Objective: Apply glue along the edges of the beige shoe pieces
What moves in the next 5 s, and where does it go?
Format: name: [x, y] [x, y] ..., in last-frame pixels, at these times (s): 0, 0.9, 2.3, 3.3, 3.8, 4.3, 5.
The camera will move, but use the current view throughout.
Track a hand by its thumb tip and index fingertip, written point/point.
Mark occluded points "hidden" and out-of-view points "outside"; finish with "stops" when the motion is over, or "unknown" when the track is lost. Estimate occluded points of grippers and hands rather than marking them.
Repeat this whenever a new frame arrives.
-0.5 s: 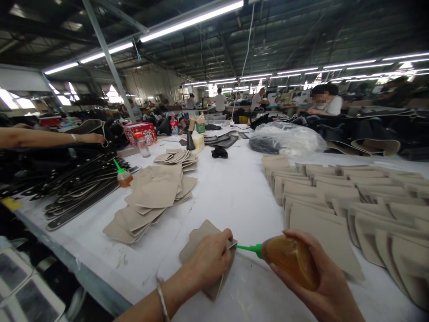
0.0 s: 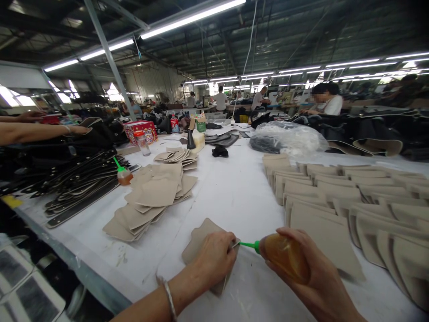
amber glue bottle with green nozzle: [282, 255] [287, 252] [286, 277] [289, 264] [289, 253] [288, 261] [290, 268]
left hand: [229, 250]/[239, 246] [229, 251]/[237, 257] [227, 251]/[238, 242] stops
right hand: [275, 258]/[279, 234] [279, 252]/[286, 231] [279, 278]/[284, 255] [281, 268]/[290, 247] [280, 258]/[289, 237] [279, 260]/[287, 238] [281, 271]/[289, 248]

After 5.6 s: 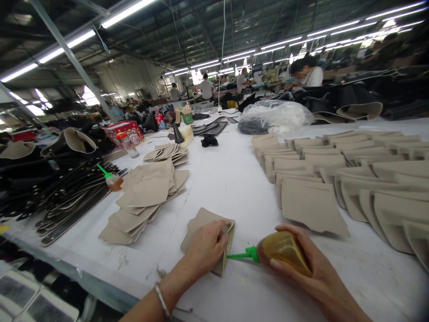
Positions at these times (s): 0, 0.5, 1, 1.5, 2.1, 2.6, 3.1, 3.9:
amber glue bottle with green nozzle: [282, 252] [282, 258] [280, 256] [282, 247] [277, 257] [276, 258] [278, 245] [320, 247]
left hand: [223, 235]/[233, 225] [224, 234]/[232, 224] [224, 233]/[232, 224] [223, 233]/[233, 224] [223, 233]/[233, 224] [224, 234]/[233, 224] [223, 233]/[234, 225] [208, 222]/[210, 213]
right hand: [274, 253]/[279, 230] [274, 262]/[277, 235] [275, 262]/[277, 234] [275, 253]/[279, 228] [269, 260]/[272, 233] [269, 261]/[272, 233] [272, 248]/[275, 224] [324, 236]/[304, 230]

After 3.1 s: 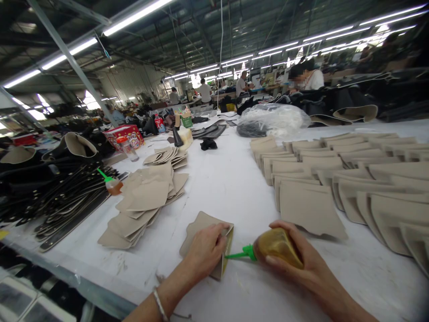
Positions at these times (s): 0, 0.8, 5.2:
amber glue bottle with green nozzle: [276, 249] [318, 250] hidden
beige shoe piece: [208, 243] [209, 246] [185, 207]
left hand: [222, 237]/[233, 228] [207, 225]/[209, 216] [242, 245]/[243, 234]
right hand: [270, 251]/[274, 227] [321, 239]/[302, 233] unknown

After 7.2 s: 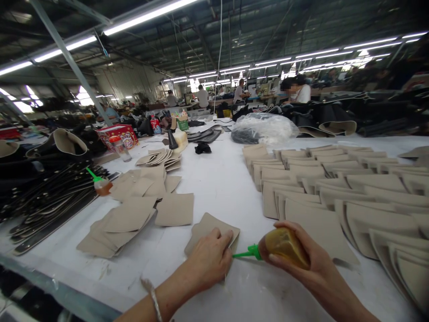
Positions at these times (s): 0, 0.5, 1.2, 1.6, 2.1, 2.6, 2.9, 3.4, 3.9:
amber glue bottle with green nozzle: [282, 248] [284, 252] [284, 257] [283, 258] [280, 268] [286, 253] [289, 248] [288, 253] [286, 265]
right hand: [273, 248]/[278, 225] [274, 260]/[278, 234] [276, 263]/[281, 238] [274, 267]/[278, 240] [274, 271]/[274, 243] [277, 258]/[281, 234] [280, 251]/[285, 228] [279, 251]/[284, 229] [281, 264]/[283, 240]

